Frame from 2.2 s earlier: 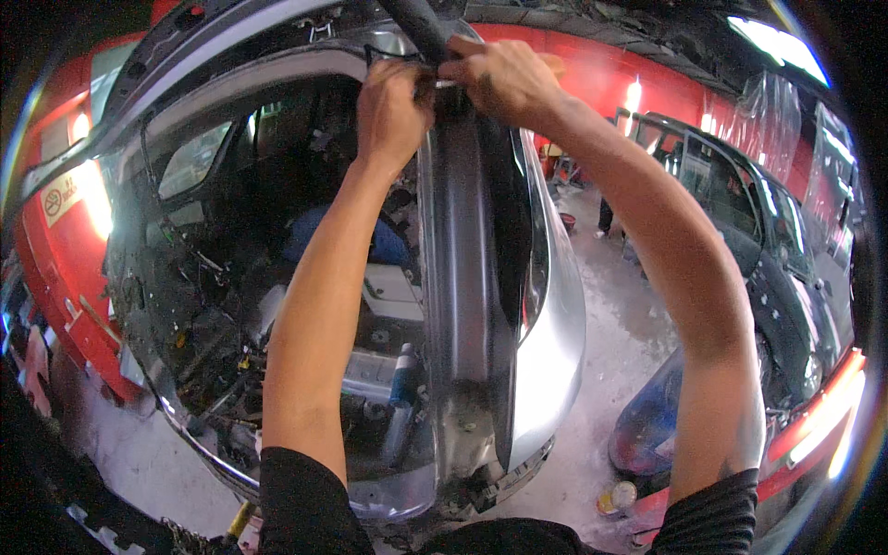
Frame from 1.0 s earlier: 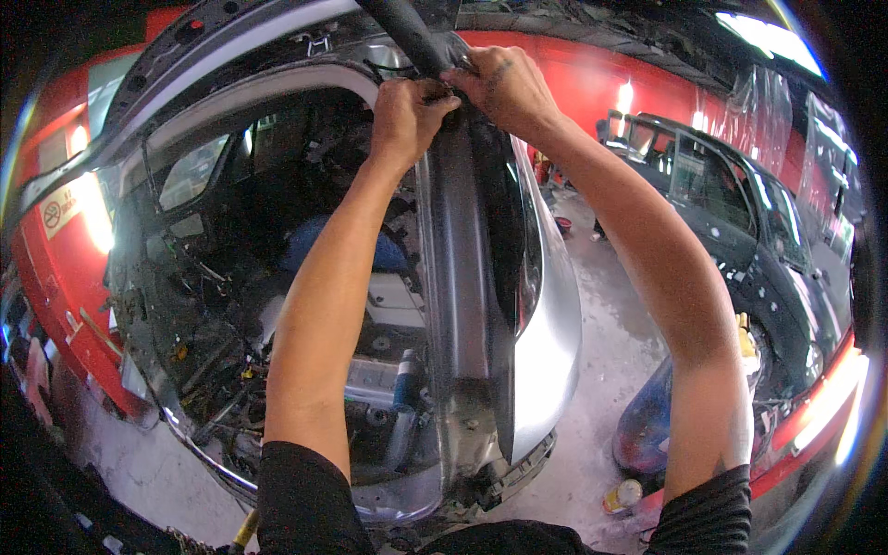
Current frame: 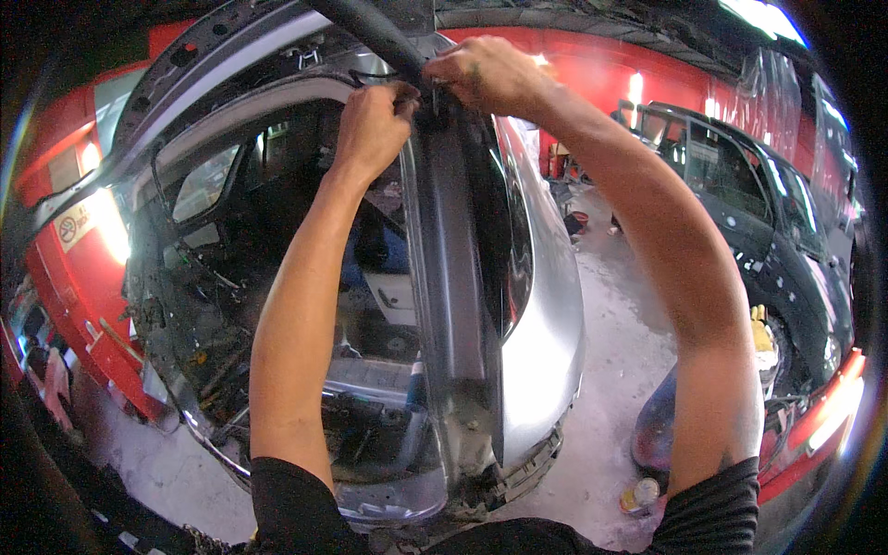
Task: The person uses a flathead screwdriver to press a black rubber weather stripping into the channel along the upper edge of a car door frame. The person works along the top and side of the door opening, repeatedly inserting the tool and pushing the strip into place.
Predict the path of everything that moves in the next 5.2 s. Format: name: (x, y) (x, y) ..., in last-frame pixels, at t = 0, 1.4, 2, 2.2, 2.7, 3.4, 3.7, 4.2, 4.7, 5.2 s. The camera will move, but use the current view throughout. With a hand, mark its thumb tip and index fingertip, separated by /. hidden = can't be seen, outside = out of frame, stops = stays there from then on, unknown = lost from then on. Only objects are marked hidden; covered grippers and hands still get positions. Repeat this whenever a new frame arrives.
orange-handled flathead screwdriver: (541, 65) (611, 514) (611, 504) (619, 499) (641, 513) (630, 504) (646, 514) (654, 407) (639, 379) (672, 282)
long chrome socket: (433, 83) hidden (613, 476) (619, 468) (634, 484) (653, 461) (668, 441) (702, 385) (679, 351) hidden
left hand: (409, 107)/(416, 94) (411, 117)/(418, 114) (428, 102)/(412, 103) (422, 85)/(410, 79) (335, 443)/(332, 442) (386, 445)/(379, 444) (393, 428)/(385, 428) (350, 407)/(349, 397) (590, 379)/(599, 350) (399, 100)/(398, 98)
right hand: (453, 87)/(433, 77) (617, 510)/(620, 511) (614, 477)/(614, 479) (616, 468)/(618, 472) (630, 486)/(629, 485) (628, 472)/(626, 473) (652, 471)/(649, 474) (677, 371)/(666, 378) (645, 344)/(626, 345) (688, 248)/(673, 250)

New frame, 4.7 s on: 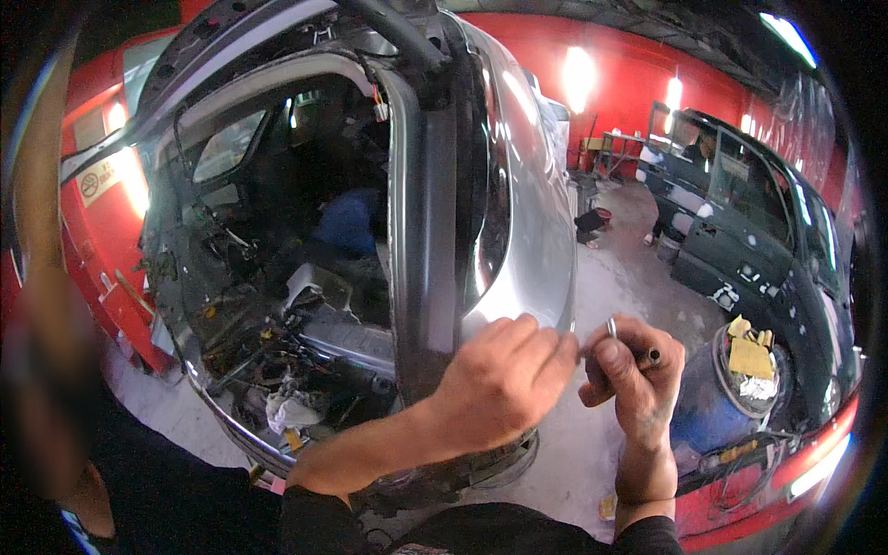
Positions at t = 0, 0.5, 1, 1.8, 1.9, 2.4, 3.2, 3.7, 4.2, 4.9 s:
orange-handled flathead screwdriver: (599, 380) (672, 289) (628, 326) hidden hidden hidden hidden hidden (614, 130) (627, 226)
L-shaped metal hex key: hidden (361, 63) (419, 55) (426, 57) (421, 57) (384, 50) (417, 52) (435, 54) (433, 59) (435, 49)
long chrome socket: (648, 358) hidden hidden (443, 55) (435, 55) (432, 45) (438, 44) (454, 33) hidden hidden
left hand: (549, 371)/(561, 342) (387, 78)/(388, 76) (429, 58)/(421, 60) (433, 70)/(429, 64) (431, 72)/(427, 65) (377, 50)/(378, 42) (411, 72)/(408, 65) (439, 67)/(434, 57) (435, 64)/(431, 60) (437, 58)/(425, 57)
right hand: (609, 343)/(592, 342) (692, 255)/(677, 256) (631, 275)/(618, 272) (450, 62)/(445, 52) (447, 63)/(445, 56) (442, 56)/(449, 47) (438, 54)/(449, 46) (445, 52)/(448, 42) (591, 75)/(591, 82) (619, 198)/(617, 186)

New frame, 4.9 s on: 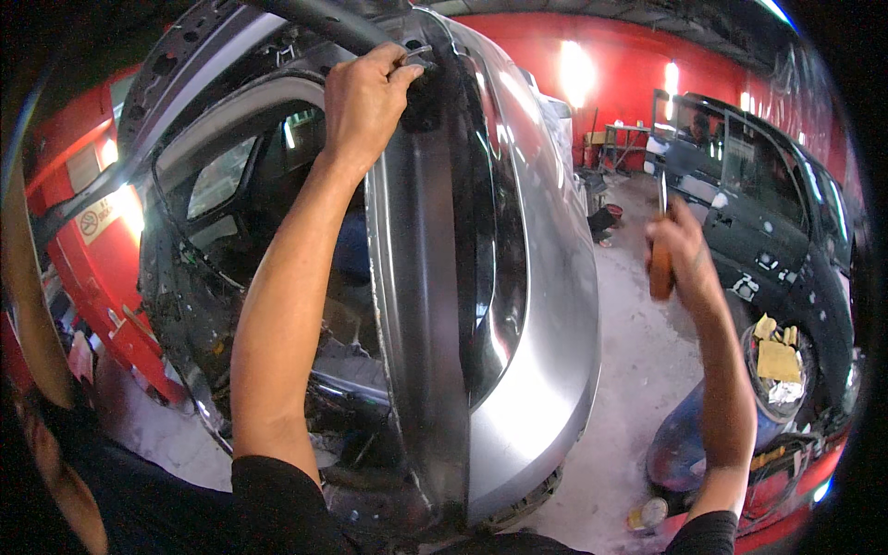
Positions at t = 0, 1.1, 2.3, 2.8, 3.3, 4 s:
orange-handled flathead screwdriver: (662, 253) (463, 44) (465, 18) (450, 26) (447, 29) (458, 65)
L-shaped metal hex key: (415, 53) (408, 63) (414, 47) (406, 57) (397, 58) hidden
long chrome socket: hidden (432, 53) (438, 33) (426, 40) (420, 45) (428, 63)
left hand: (418, 64)/(404, 65) (417, 71)/(413, 66) (423, 58)/(410, 59) (415, 65)/(406, 68) (405, 64)/(401, 60) (402, 73)/(404, 59)
right hand: (653, 221)/(648, 203) (471, 54)/(444, 32) (462, 17)/(469, 13) (445, 25)/(444, 5) (443, 27)/(431, 2) (466, 81)/(473, 67)

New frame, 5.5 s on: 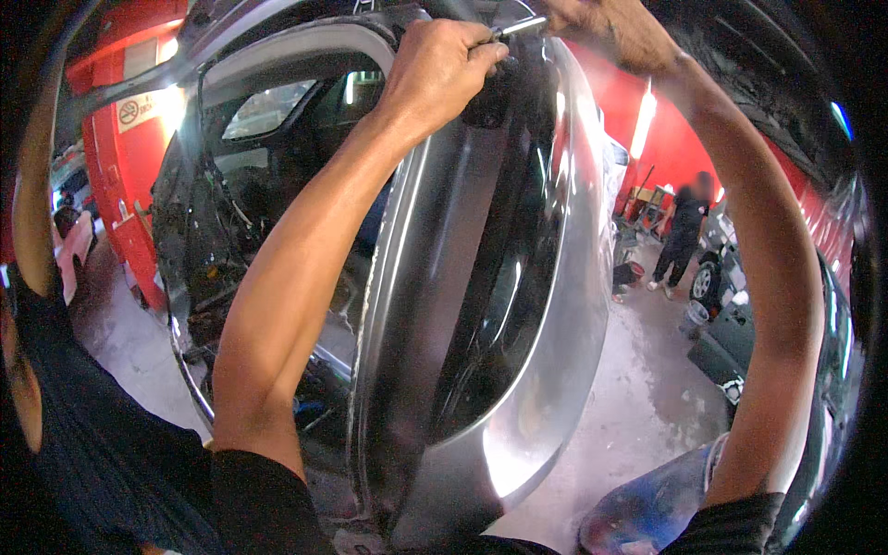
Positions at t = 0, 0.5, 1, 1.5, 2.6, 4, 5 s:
orange-handled flathead screwdriver: (552, 19) (552, 44) (535, 64) (505, 84) (543, 65) (556, 36) (558, 32)
long chrome socket: (520, 26) (517, 39) (509, 51) (495, 61) (516, 53) (522, 36) (525, 34)
left hand: (504, 50)/(492, 47) (492, 48)/(488, 40) (483, 53)/(488, 44) (478, 55)/(493, 50) (497, 56)/(494, 45) (492, 50)/(489, 45) (503, 48)/(493, 47)
right hand: (547, 12)/outside (576, 59)/(564, 36) (561, 99)/(544, 71) (526, 119)/(520, 102) (565, 83)/(554, 58) (568, 50)/(544, 14) (568, 37)/(548, 12)

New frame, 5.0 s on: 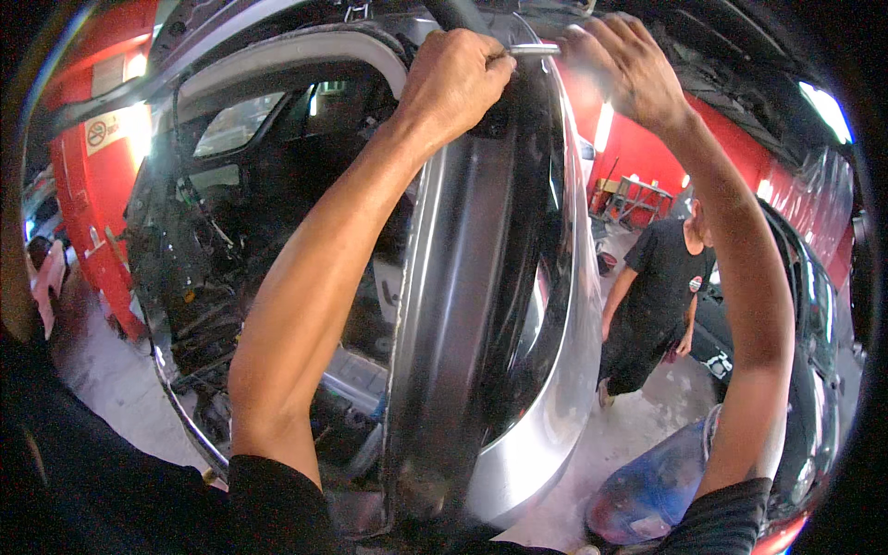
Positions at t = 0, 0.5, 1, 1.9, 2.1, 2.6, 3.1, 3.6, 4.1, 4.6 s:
orange-handled flathead screwdriver: (566, 50) (561, 23) (562, 83) (537, 102) (562, 79) (564, 69) (569, 52) (541, 18) (572, 70) (546, 96)
long chrome socket: (534, 50) (531, 32) (528, 68) (519, 78) (532, 67) (529, 61) (535, 50) (519, 31) (536, 60) (515, 73)
left hand: (514, 62)/(500, 61) (514, 60)/(502, 59) (496, 66)/(499, 58) (503, 71)/(504, 70) (510, 70)/(503, 64) (506, 68)/(498, 55) (513, 60)/(502, 58) (510, 61)/(498, 61) (503, 63)/(500, 53) (482, 66)/(493, 55)
right hand: (574, 54)/(559, 31) (565, 20)/outside (578, 108)/(569, 84) (558, 129)/(551, 109) (585, 107)/(574, 83) (583, 84)/(569, 64) (574, 54)/(577, 36) (542, 18)/(533, 4) (579, 90)/(580, 66) (552, 129)/(557, 99)

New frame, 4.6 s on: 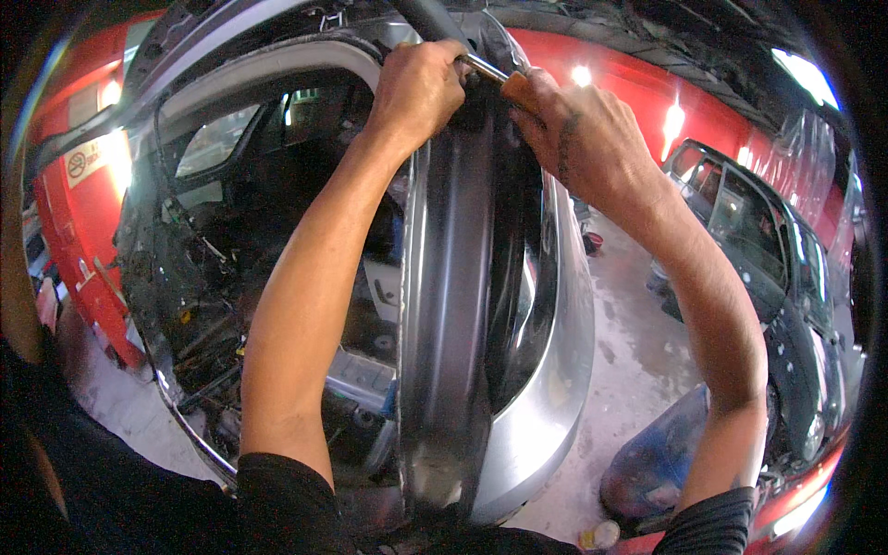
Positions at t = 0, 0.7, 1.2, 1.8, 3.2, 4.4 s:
orange-handled flathead screwdriver: (516, 87) (517, 97) (503, 98) (535, 65) (533, 88) (521, 107)
long chrome socket: (486, 68) (494, 73) (489, 74) (502, 56) (501, 68) (495, 80)
left hand: (454, 64)/(464, 52) (473, 61)/(476, 62) (475, 63)/(476, 59) (481, 59)/(472, 57) (465, 61)/(474, 51) (462, 62)/(473, 54)
right hand: (524, 117)/(527, 89) (539, 119)/(524, 100) (510, 132)/(511, 107) (554, 88)/(546, 71) (541, 114)/(541, 92) (531, 133)/(527, 115)

